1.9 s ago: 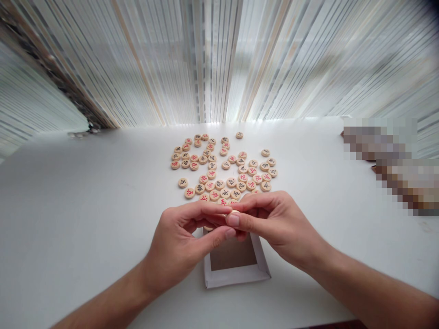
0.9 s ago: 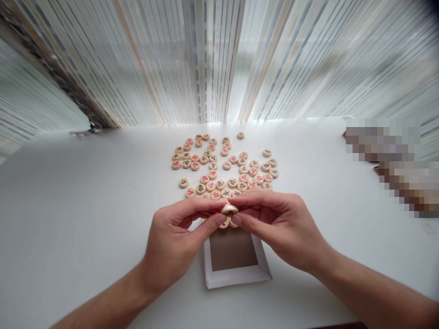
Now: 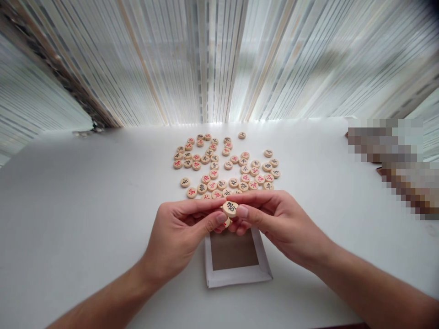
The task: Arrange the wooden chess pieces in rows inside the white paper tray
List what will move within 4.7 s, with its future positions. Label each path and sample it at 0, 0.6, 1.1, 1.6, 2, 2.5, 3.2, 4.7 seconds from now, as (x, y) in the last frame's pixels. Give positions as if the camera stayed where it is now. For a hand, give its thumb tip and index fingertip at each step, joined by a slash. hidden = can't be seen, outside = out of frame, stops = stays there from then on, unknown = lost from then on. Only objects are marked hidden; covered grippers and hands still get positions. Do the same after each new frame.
round wooden chess piece with black character: (230, 209) (229, 210) (231, 210) (232, 214) (232, 217) (232, 212) (240, 216) (231, 220)
left hand: (234, 218)/(231, 200) (229, 215)/(227, 201) (228, 219)/(230, 204) (232, 225)/(238, 205) (232, 227)/(248, 213) (232, 222)/(238, 202) (234, 230)/(247, 212) (232, 217)/(229, 210)
right hand: (233, 214)/(219, 198) (230, 221)/(219, 200) (233, 212)/(225, 227) (230, 221)/(224, 223) (226, 231)/(230, 226) (235, 213)/(220, 208) (227, 232)/(235, 227) (232, 226)/(224, 216)

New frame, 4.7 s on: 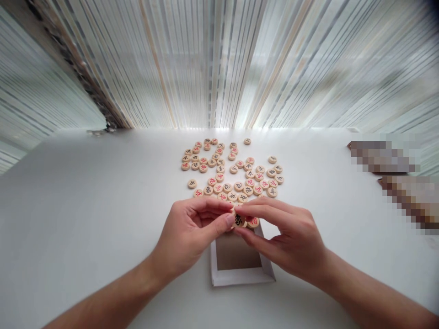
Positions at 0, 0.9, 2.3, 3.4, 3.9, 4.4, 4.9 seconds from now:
round wooden chess piece with black character: (239, 220) (218, 242) stops
round wooden chess piece with black character: (271, 173) (271, 173) (271, 173) (272, 173) (274, 172) (243, 226) (239, 217)
left hand: (240, 217)/(237, 211) (218, 199)/(222, 199) (216, 197)/(220, 197) (213, 196)/(218, 199) (215, 199)/(220, 201) (236, 224)/(241, 223) (241, 221)/(240, 217)
right hand: (239, 226)/(233, 216) (225, 247)/(220, 254) (234, 236)/(232, 244) (270, 172)/(270, 170) (269, 173)/(274, 173) (241, 235)/(239, 224) (238, 233)/(237, 213)

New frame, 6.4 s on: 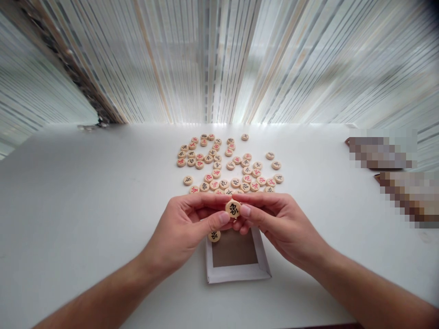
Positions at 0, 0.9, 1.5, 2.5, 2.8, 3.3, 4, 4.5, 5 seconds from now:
round wooden chess piece with black character: (233, 209) (242, 219) (236, 217) (245, 221) (244, 221) (236, 219) (235, 212) (235, 212) (234, 208)
left hand: (237, 215)/(237, 199) (236, 227)/(247, 211) (236, 228)/(242, 209) (238, 233)/(251, 217) (237, 233)/(251, 218) (234, 228)/(244, 211) (233, 219)/(234, 206) (238, 224)/(240, 204) (235, 212)/(242, 198)
right hand: (239, 211)/(229, 193) (232, 244)/(236, 220) (240, 216)/(231, 224) (233, 243)/(240, 231) (232, 241)/(242, 236) (236, 224)/(226, 220) (237, 219)/(230, 201) (238, 220)/(226, 204) (238, 221)/(231, 204)

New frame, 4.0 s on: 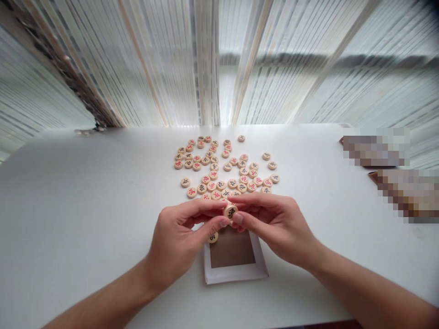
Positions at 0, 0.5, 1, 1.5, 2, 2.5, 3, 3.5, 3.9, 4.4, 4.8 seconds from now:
round wooden chess piece with black character: (230, 212) (231, 213) (230, 209) (230, 210) (231, 213) (233, 218) (233, 214) (236, 220) (235, 221) (230, 218) (228, 215)
left hand: (229, 220)/(230, 207) (234, 224)/(236, 204) (231, 212)/(238, 199) (228, 216)/(237, 202) (232, 223)/(239, 200) (234, 230)/(250, 212) (238, 224)/(247, 202) (238, 227)/(249, 208) (237, 228)/(246, 210) (237, 219)/(240, 209) (237, 222)/(237, 209)
right hand: (232, 219)/(226, 201) (233, 220)/(222, 204) (233, 221)/(227, 204) (229, 228)/(233, 213) (232, 220)/(236, 225) (228, 234)/(239, 230) (234, 224)/(231, 221) (229, 237)/(240, 226) (231, 241)/(240, 228) (232, 240)/(232, 223) (229, 238)/(233, 212)

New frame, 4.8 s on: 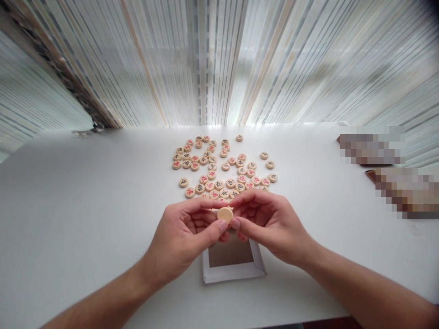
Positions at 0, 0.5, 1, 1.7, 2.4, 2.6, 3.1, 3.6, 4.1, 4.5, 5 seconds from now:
round wooden chess piece with black character: (225, 215) (227, 215) (228, 222) (212, 236) stops
left hand: (234, 221)/(234, 209) (236, 222)/(243, 217) (230, 213)/(244, 241) (195, 187)/(210, 199) (194, 185)/(207, 195) (188, 180)/(203, 189) (185, 181)/(189, 202) (193, 184)/(197, 200) (198, 186)/(202, 190) (201, 195)/(206, 191) (197, 195)/(205, 193)
right hand: (225, 237)/(230, 212) (231, 227)/(223, 210) (231, 228)/(222, 217) (214, 242)/(210, 236) (212, 244)/(211, 243) (229, 218)/(229, 223) (261, 167)/(259, 179) (257, 171)/(256, 182) (252, 175)/(253, 185) (251, 177)/(248, 179) (257, 173)/(252, 171)

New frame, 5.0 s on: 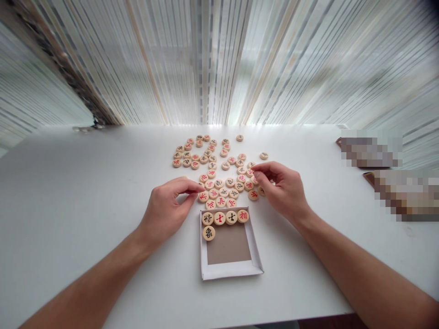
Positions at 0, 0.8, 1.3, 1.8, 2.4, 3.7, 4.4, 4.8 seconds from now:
round wooden chess piece with red character: (241, 157) (241, 157) (241, 157) (240, 156) (231, 179) (218, 209) (220, 206) (221, 205)
left hand: (196, 192)/(205, 191) (180, 179)/(187, 175) (182, 180)/(188, 177) (183, 181)/(191, 179) (199, 188)/(202, 185) (226, 211)/(227, 210) (228, 214)/(226, 200) (228, 216)/(227, 195)
right hand: (256, 172)/(251, 170) (268, 160)/(264, 157) (257, 159)/(248, 154) (243, 156)/(236, 155) (230, 175)/(230, 173) (216, 218)/(223, 211) (222, 205)/(218, 198) (222, 214)/(217, 195)

